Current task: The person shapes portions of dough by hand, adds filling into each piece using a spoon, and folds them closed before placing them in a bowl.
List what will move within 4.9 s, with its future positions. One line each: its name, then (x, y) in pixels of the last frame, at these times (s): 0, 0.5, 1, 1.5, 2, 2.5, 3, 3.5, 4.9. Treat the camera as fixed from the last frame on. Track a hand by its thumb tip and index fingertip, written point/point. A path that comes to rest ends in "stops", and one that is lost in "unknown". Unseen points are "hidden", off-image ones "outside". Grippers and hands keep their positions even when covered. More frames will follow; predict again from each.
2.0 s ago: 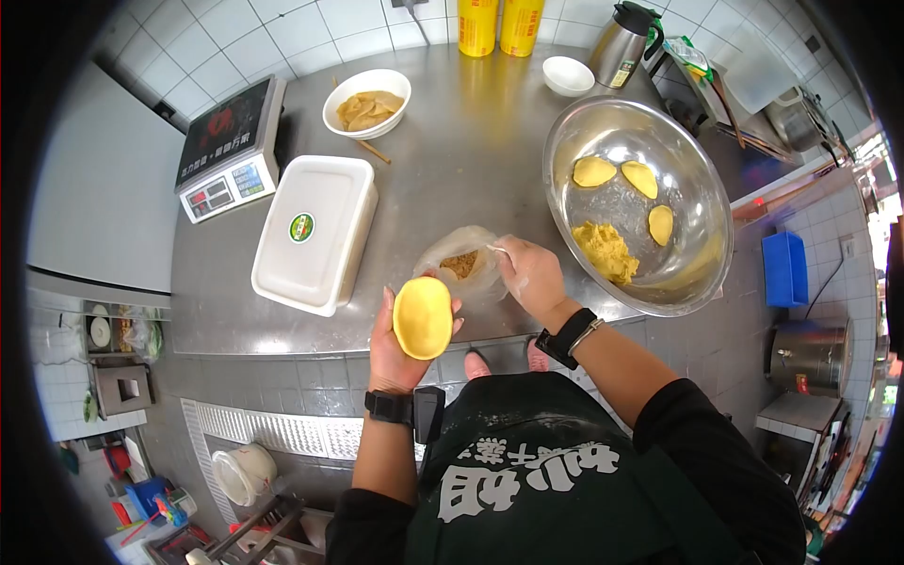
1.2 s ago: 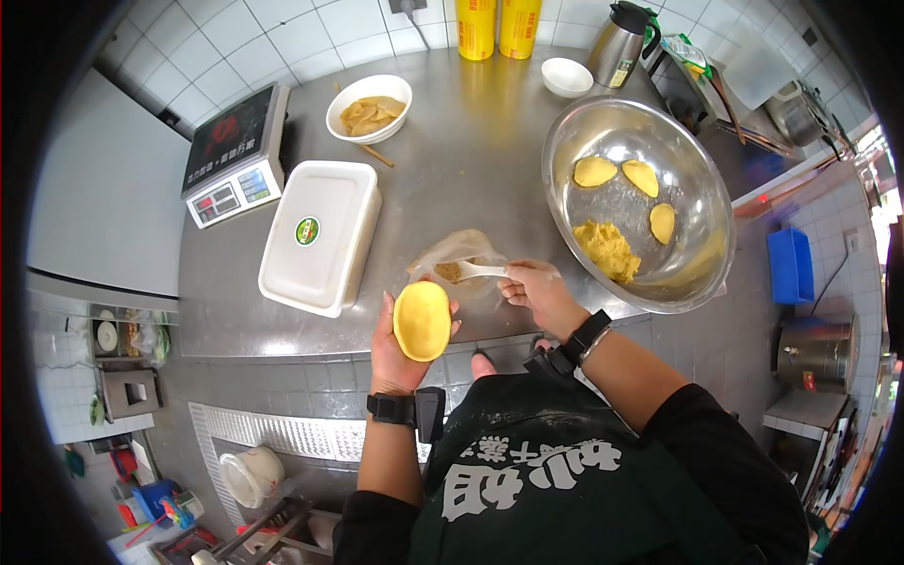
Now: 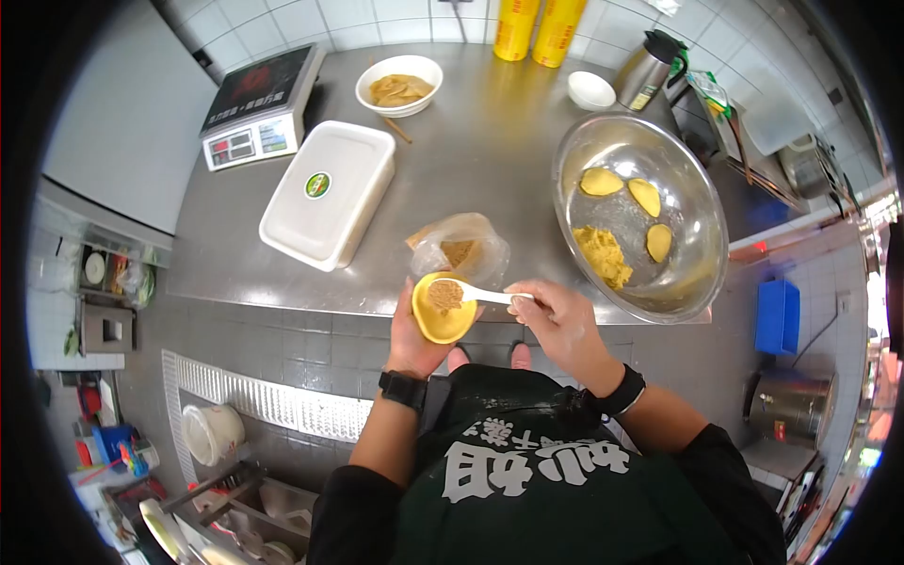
yellow dough wrapper (dumpling): (444, 309) (437, 308) (437, 313) (430, 307) (427, 299) (438, 294) (406, 280) (548, 201) (770, 217)
white plastic spoon: (476, 294) (472, 267) (468, 240) (480, 242) (491, 258) (484, 266) (474, 252) hidden (829, 234)
left hand: (408, 280)/(448, 269) (404, 278)/(444, 268) (408, 280)/(449, 277) (403, 274)/(444, 273) (392, 272)/(434, 261) (405, 263)/(444, 252) (366, 251)/(411, 232) (490, 169)/(543, 145) (783, 248)/(750, 170)
right hand: (518, 306)/(514, 291) (535, 306)/(525, 290) (488, 250)/(488, 245) (512, 246)/(506, 250) (551, 263)/(540, 261) (542, 285)/(536, 275) (497, 258)/(501, 251) (551, 270)/(581, 192) (782, 245)/(786, 212)

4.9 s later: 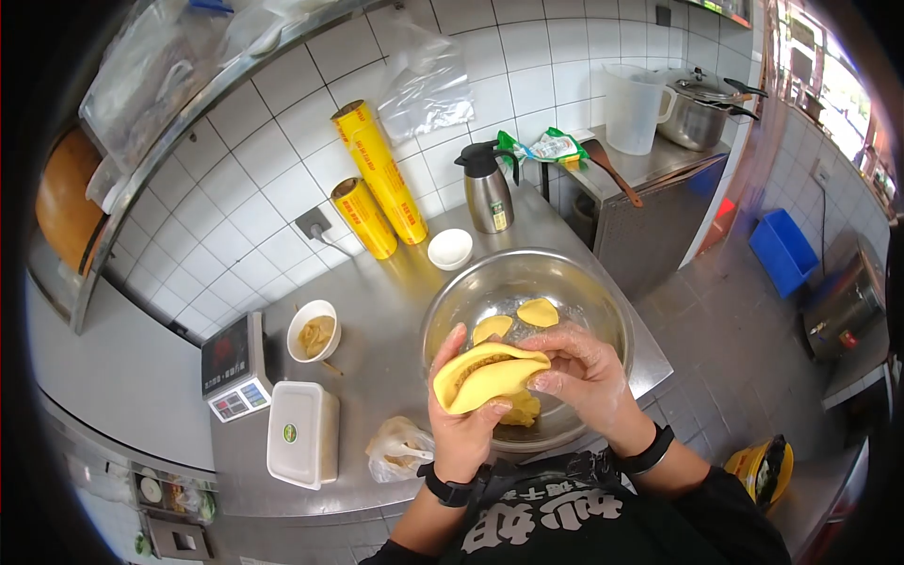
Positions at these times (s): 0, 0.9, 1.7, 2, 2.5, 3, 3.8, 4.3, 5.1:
yellow dough wrapper (dumpling): (487, 377) (461, 384) (471, 394) (471, 400) (483, 406) (486, 410) (475, 379) (488, 382) (475, 394)
left hand: (509, 401)/(464, 336) (468, 397)/(446, 355) (497, 407)/(466, 350) (502, 412)/(470, 345) (502, 415)/(467, 340) (509, 417)/(455, 334) (488, 386)/(471, 349) (456, 369)/(473, 358) (476, 386)/(480, 374)
right hand: (530, 385)/(523, 343) (506, 387)/(500, 355) (500, 397)/(493, 364) (498, 404)/(497, 371) (483, 415)/(478, 382) (478, 425)/(478, 401) (497, 388)/(485, 361) (496, 390)/(490, 361) (490, 391)/(486, 370)

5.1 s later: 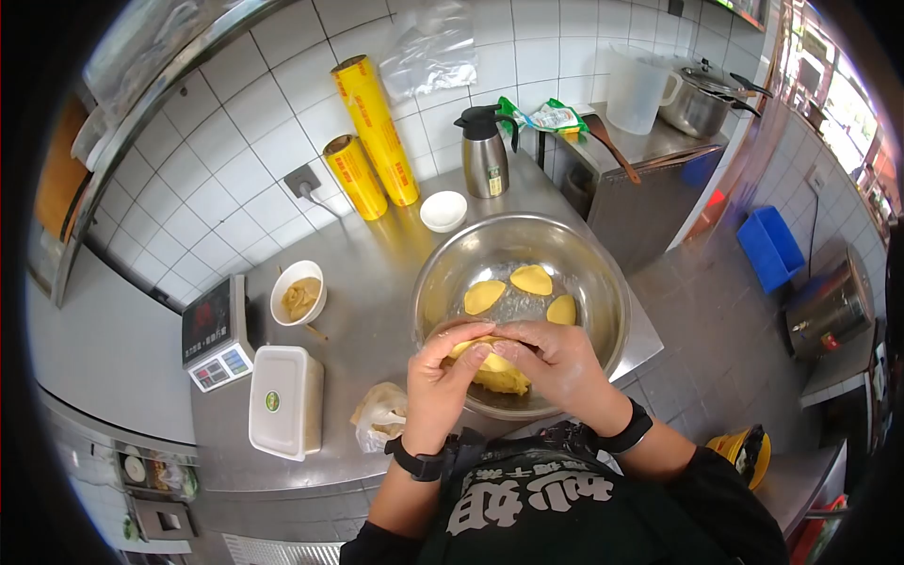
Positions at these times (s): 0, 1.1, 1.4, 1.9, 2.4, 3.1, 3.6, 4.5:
yellow dough wrapper (dumpling): (483, 355) (475, 347) (477, 312) (462, 318) (447, 325) (496, 322) (461, 329) (471, 312)
left hand: (484, 345)/(488, 333) (458, 333)/(468, 329) (420, 300)/(447, 277) (428, 308)/(461, 278) (428, 292)/(463, 263) (476, 297)/(460, 254) (428, 290)/(477, 262) (443, 282)/(467, 261)
right hand: (501, 351)/(495, 328) (506, 350)/(499, 323) (479, 334)/(481, 300) (443, 331)/(439, 291) (443, 336)/(441, 280) (515, 288)/(474, 271) (463, 347)/(469, 281) (462, 338)/(466, 274)

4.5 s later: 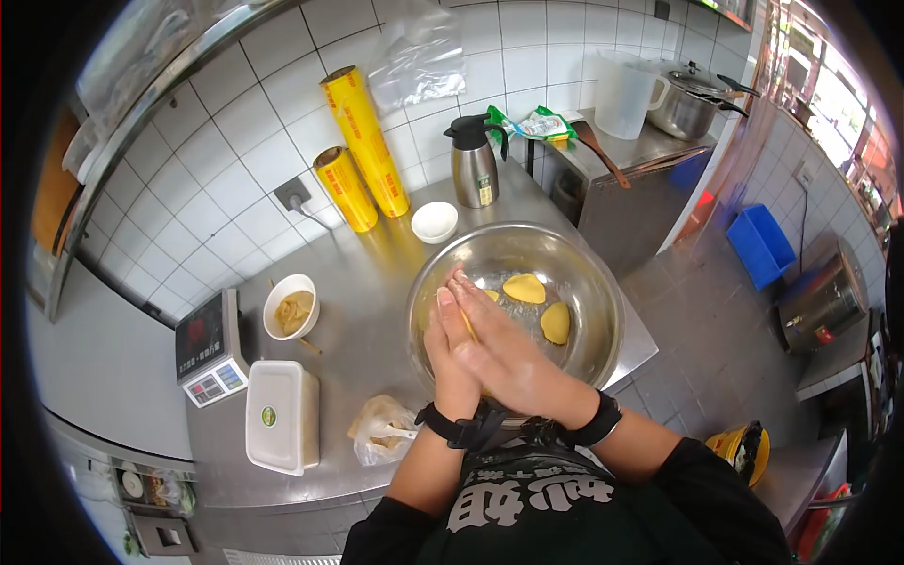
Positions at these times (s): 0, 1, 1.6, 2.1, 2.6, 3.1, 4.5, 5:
yellow dough wrapper (dumpling): (468, 325) (494, 302) (491, 320) (500, 331) (474, 335) (449, 338) (513, 322) (513, 322)
large lump of yellow dough: (494, 379) (494, 379) (494, 379) (494, 379) hidden hidden (479, 374) (467, 353)
left hand: (439, 296)/(462, 273) (450, 285)/(469, 282) (467, 300)/(478, 298) (484, 306)/(492, 293) (451, 307)/(484, 283) (422, 310)/(454, 290) (423, 364)/(407, 365) (430, 367)/(415, 369)
right hand: (460, 351)/(462, 288) (513, 274)/(501, 286) (519, 287)/(504, 297) (505, 330)/(499, 320) (467, 334)/(468, 291) (457, 356)/(457, 309) (489, 395)/(473, 356) (471, 364)/(464, 328)

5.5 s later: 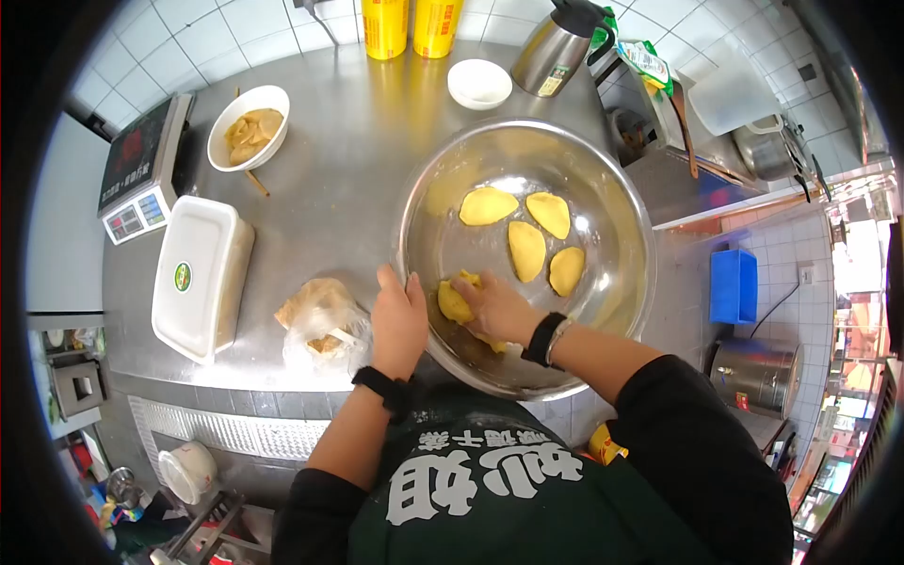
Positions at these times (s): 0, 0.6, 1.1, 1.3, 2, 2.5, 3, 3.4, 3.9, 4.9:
large lump of yellow dough: (463, 304) (487, 276) (474, 306) (485, 312) (519, 302) (517, 298) (521, 301) (502, 322) (540, 353) (540, 353)
small piece of yellow dough: hidden hidden hidden hidden hidden hidden hidden (545, 308) (568, 298) (563, 308)
left hand: (415, 276)/(397, 276) (413, 272)/(394, 269) (414, 275)/(391, 267) (415, 274)/(386, 256) (497, 335)/(525, 270) (502, 326)/(515, 284) (510, 327)/(516, 286) (507, 331)/(517, 290) (561, 254)/(586, 266) (575, 290)/(580, 283)
right hand: (469, 324)/(457, 280) (487, 278)/(487, 237) (495, 327)/(468, 291) (496, 324)/(479, 268) (511, 314)/(521, 286) (509, 307)/(517, 290) (513, 300)/(515, 292) (537, 305)/(531, 290) (599, 309)/(590, 277) (608, 297)/(577, 285)

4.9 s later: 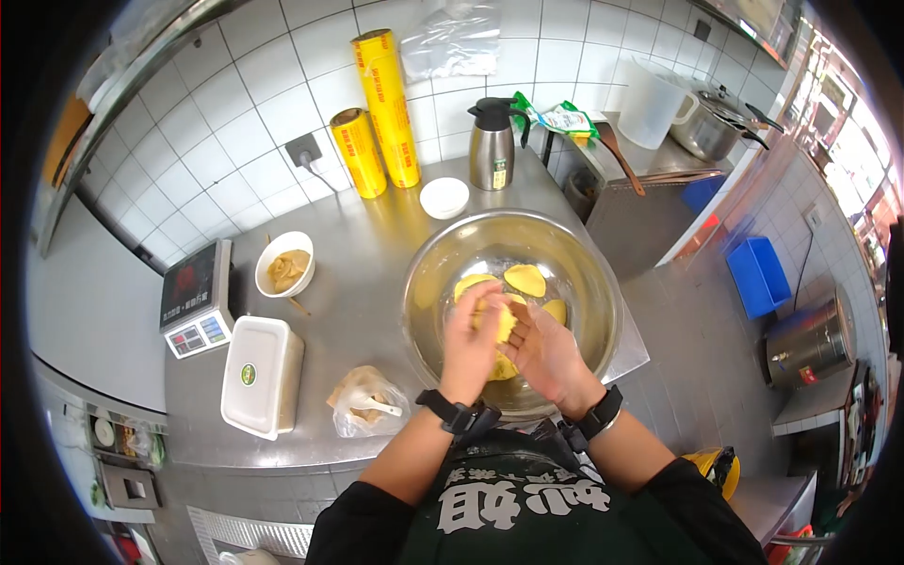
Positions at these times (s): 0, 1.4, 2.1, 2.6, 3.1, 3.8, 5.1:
small piece of yellow dough: (497, 319) (535, 369) (524, 342) (579, 333) (546, 402) outside outside
left hand: (494, 302)/(503, 300) (467, 299)/(460, 297) (467, 307)/(470, 302) (591, 338)/(582, 330) (570, 379)/(581, 366) outside outside
right hand: (531, 304)/(504, 303) (535, 380)/(536, 360) (512, 351)/(520, 345) (598, 314)/(560, 306) (597, 371)/(557, 353) outside/(667, 547) outside

